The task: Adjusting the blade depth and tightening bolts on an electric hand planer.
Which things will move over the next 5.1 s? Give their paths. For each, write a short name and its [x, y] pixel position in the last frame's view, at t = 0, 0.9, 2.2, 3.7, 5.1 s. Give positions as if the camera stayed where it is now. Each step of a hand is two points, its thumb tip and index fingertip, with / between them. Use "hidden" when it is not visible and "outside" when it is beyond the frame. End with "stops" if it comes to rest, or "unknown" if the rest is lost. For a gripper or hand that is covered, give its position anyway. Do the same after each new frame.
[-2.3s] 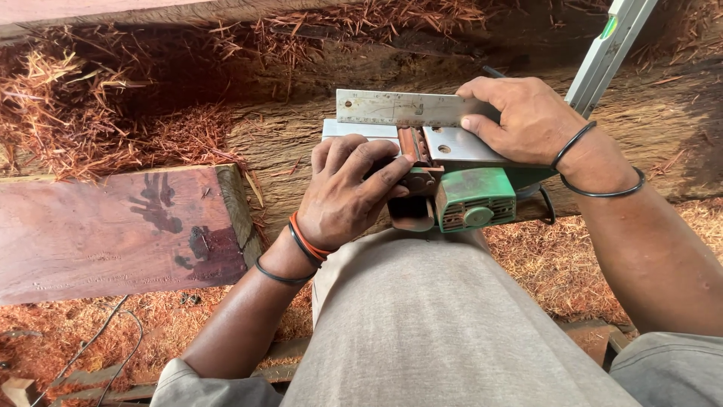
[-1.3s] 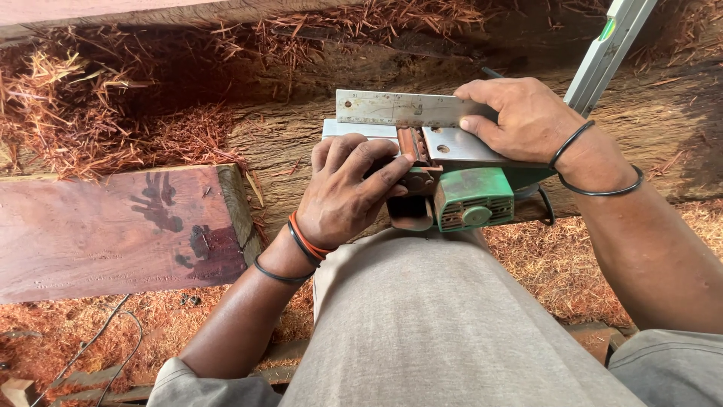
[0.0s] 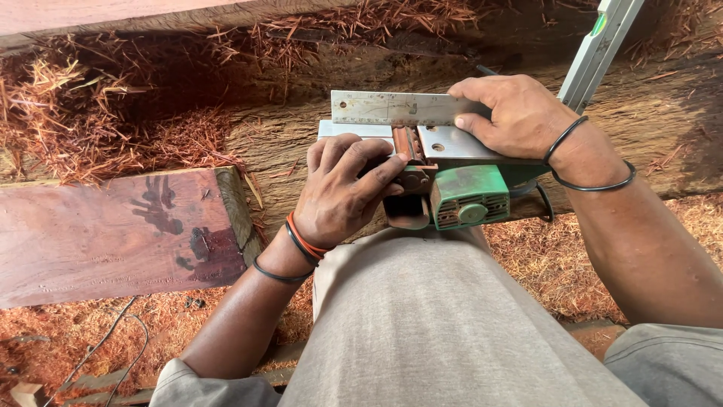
metal try square with spirit level: [450, 110] [449, 110] [449, 110] [451, 126] [452, 126]
right hand: [458, 119]/[453, 94] [457, 120]/[452, 95] [457, 120]/[453, 96] [468, 139]/[462, 109] [468, 139]/[461, 111]

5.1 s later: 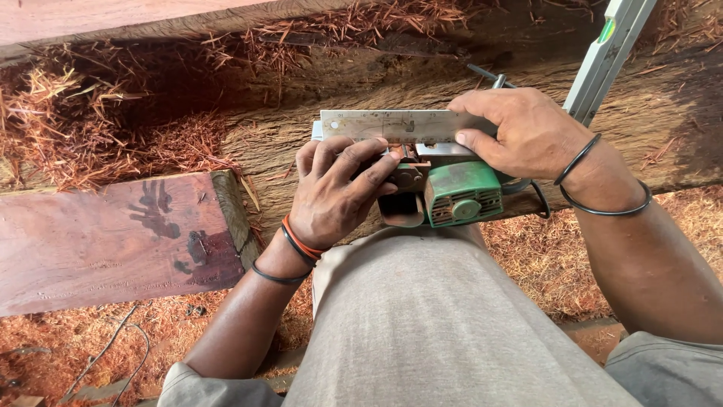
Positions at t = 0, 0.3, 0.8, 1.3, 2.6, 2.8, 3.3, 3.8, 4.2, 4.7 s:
metal try square with spirit level: [445, 125] [444, 126] [444, 126] [445, 126] [454, 123] [535, 74] [576, 63] stops
T-handle socket wrench: [498, 83] [498, 83] [498, 83] [498, 83] [498, 83] [498, 83] [498, 83] [497, 78] [495, 60] [408, 3]
left hand: [390, 189]/[399, 155] [388, 190]/[399, 155] [388, 191]/[399, 156] [389, 189]/[397, 155] [392, 192]/[401, 153] [399, 200]/[405, 148] [391, 197]/[420, 151] [390, 190]/[409, 153] [392, 193]/[403, 149] [387, 189]/[401, 155]
right hand: [461, 138]/[453, 110] [460, 140]/[451, 112] [460, 141]/[450, 111] [459, 139]/[451, 108] [470, 132]/[462, 107] [548, 91]/[544, 64] [591, 71]/[597, 45] [499, 98]/[507, 84] [508, 88]/[514, 80] [461, 115]/[449, 103]

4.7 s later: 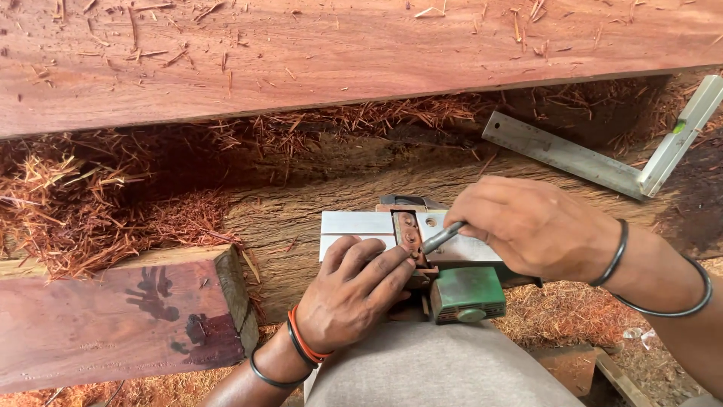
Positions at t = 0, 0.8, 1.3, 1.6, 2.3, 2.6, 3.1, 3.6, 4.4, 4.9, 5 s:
T-handle socket wrench: [447, 234] [426, 239] [425, 238] [423, 237] [423, 235] [422, 234] [420, 236] [420, 220] [405, 199] [398, 201] [399, 199]
right hand: [468, 230]/[456, 217] [443, 241]/[433, 226] [444, 238]/[435, 223] [441, 238]/[435, 221] [438, 235]/[434, 221] [438, 234]/[437, 219] [439, 234]/[441, 221] [447, 219]/[439, 212] [440, 201]/[428, 196] [451, 199]/[421, 204] [453, 198]/[419, 200]

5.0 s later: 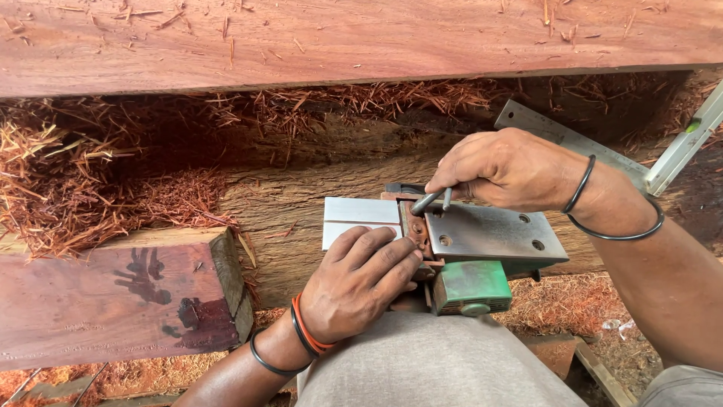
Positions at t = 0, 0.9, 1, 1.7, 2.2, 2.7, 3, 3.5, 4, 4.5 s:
green electric hand planer: [442, 251] [441, 251] [441, 251] [441, 260] [453, 279] [450, 271] [449, 270] [453, 264] stops
metal try square with spirit level: [581, 146] [581, 146] [581, 146] [581, 146] [581, 158] [535, 178] [459, 190] [453, 198] [457, 200] [459, 199]
T-handle socket wrench: [433, 197] [431, 196] [431, 196] [479, 173] [479, 152] stops
left hand: [403, 286]/[416, 253] [406, 285]/[417, 252] [406, 287]/[417, 251] [398, 290]/[418, 256] [415, 305]/[421, 266] [412, 294]/[412, 262] [415, 290]/[412, 259] stops
right hand: [465, 190]/[431, 190] [446, 194]/[432, 179] [445, 194]/[430, 178] [488, 155]/[484, 153] [582, 175]/[612, 147] [542, 197]/[550, 138] [472, 198]/[455, 160] [468, 205]/[447, 169] [474, 205]/[450, 171] [474, 204]/[452, 171]

